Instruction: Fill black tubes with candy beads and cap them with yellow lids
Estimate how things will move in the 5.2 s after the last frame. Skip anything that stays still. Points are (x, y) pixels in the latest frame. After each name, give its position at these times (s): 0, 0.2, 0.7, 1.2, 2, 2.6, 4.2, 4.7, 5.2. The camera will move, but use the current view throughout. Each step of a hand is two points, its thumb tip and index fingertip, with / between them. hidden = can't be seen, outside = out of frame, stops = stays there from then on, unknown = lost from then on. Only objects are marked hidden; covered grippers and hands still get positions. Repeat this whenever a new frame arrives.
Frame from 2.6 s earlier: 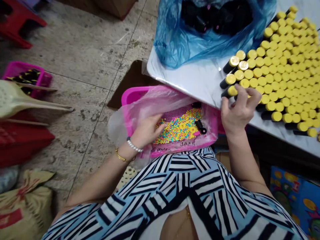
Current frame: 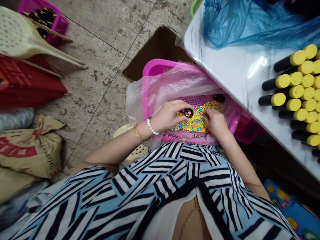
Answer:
black tube: (187, 113) (188, 114) (186, 112) (208, 93) (232, 70) (231, 70) (239, 66) (231, 70) (232, 73)
yellow lid: hidden hidden hidden (205, 111) (244, 67) (241, 67) (248, 61) (242, 68) (241, 71)
left hand: (188, 116)/(194, 109) (189, 118)/(194, 111) (189, 117)/(193, 109) (209, 99)/(218, 92) (235, 76)/(241, 70) (234, 76)/(239, 73) (259, 47)/(234, 70) (236, 83)/(242, 72) (237, 82)/(233, 83)
right hand: (206, 117)/(203, 114) (200, 116)/(197, 113) (202, 117)/(202, 115) (204, 119)/(202, 109) (249, 66)/(248, 61) (246, 61)/(246, 64) (259, 48)/(249, 50) (256, 65)/(253, 60) (249, 78)/(251, 64)

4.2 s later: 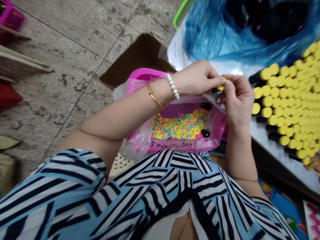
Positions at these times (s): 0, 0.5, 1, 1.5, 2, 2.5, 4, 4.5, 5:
black tube: (215, 89) (210, 89) (210, 93) (210, 95) (210, 94) hidden hidden hidden hidden
yellow lid: (221, 87) (217, 89) (216, 92) (215, 94) (213, 92) hidden hidden hidden hidden
left hand: (227, 76)/(211, 91) (215, 100)/(219, 91) (215, 99)/(212, 99) (213, 100)/(210, 101) (210, 99)/(209, 99) (183, 129)/(186, 119) unknown
right hand: (227, 77)/(221, 76) (228, 87)/(225, 81) (224, 97)/(224, 86) (218, 88)/(216, 86) (210, 90)/(214, 88) (238, 130)/(236, 129) unknown

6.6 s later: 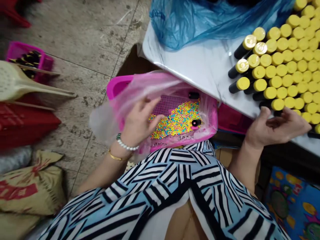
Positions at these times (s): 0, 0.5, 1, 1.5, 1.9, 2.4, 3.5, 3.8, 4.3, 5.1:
black tube: (197, 123) (192, 120) (166, 127) (171, 123) (178, 125) (170, 127) (164, 124) (163, 106) (193, 59) (190, 61)
yellow lid: hidden hidden hidden hidden hidden hidden (189, 122) (187, 119) (198, 74) (196, 58)
clear plastic liner bag: (138, 97) (131, 94) (137, 97) stops
left hand: (165, 118)/(162, 101) (157, 126)/(157, 115) (151, 123)/(154, 110) (172, 130)/(173, 115) (170, 132)/(169, 114) (172, 135)/(173, 122) (166, 129)/(167, 120) (167, 112)/(171, 100) (197, 68)/(199, 56) (197, 68)/(200, 62)

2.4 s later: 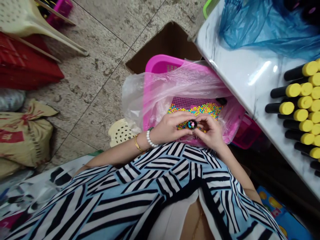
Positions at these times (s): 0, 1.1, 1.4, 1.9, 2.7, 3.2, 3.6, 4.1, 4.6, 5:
black tube: (192, 124) (188, 120) (208, 105) (246, 62) (243, 63) (242, 65) (246, 69) (247, 66) (257, 64) (241, 72)
yellow lid: hidden (206, 123) (204, 120) (249, 83) (251, 66) (251, 65) (249, 70) (249, 68) (258, 66) (244, 71)
left hand: (193, 133)/(198, 120) (188, 125)/(193, 116) (208, 111)/(218, 101) (243, 75)/(249, 64) (246, 75)/(250, 70) (245, 77)/(249, 71) (259, 61)/(249, 73) (247, 78)/(256, 65) (255, 69)/(265, 64) (243, 76)/(256, 63)
right hand: (193, 129)/(196, 123) (205, 125)/(203, 117) (205, 124)/(201, 116) (250, 85)/(253, 78) (260, 58)/(257, 61) (259, 58)/(256, 63) (260, 54)/(256, 65) (266, 62)/(256, 65) (264, 47)/(263, 50) (249, 63)/(249, 63)

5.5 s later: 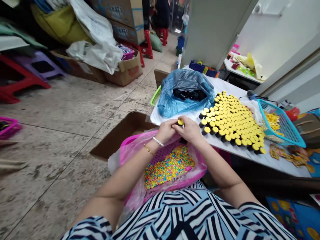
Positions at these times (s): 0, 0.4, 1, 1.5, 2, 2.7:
black tube: (183, 141) (183, 141) (183, 141) (182, 142) (178, 149) (170, 162)
clear plastic liner bag: (138, 148) (138, 148) (150, 149) (142, 147) stops
left hand: (179, 127)/(182, 124) (181, 127)/(182, 122) (161, 136)/(162, 129) (136, 137)/(135, 134) (150, 165)/(142, 144) (171, 166)/(171, 158)
right hand: (176, 123)/(179, 119) (188, 122)/(189, 122) (195, 151)/(189, 147) (185, 145)/(180, 141) (175, 169)/(173, 170) (181, 163)/(178, 156)

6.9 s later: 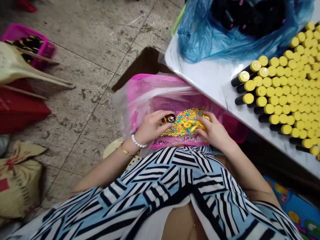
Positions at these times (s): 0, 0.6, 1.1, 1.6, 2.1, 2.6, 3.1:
black tube: (169, 119) (181, 115) (209, 80) (207, 79) (206, 80) (210, 76) (209, 80)
handful of yellow lids: (196, 124) (195, 119) (195, 114) stops
yellow lid: hidden hidden (194, 117) (212, 75) (212, 76) (213, 72) (212, 75)
left hand: (174, 124)/(174, 114) (182, 120)/(189, 112) (211, 87)/(212, 76) (211, 85)/(212, 79) (211, 84)/(212, 81) (220, 64)/(215, 82) (216, 75)/(216, 83)
right hand: (199, 128)/(198, 119) (188, 115)/(188, 111) (194, 117)/(194, 111) (213, 72)/(216, 71) (212, 70)/(216, 70) (213, 65)/(218, 69) (213, 71)/(215, 73)

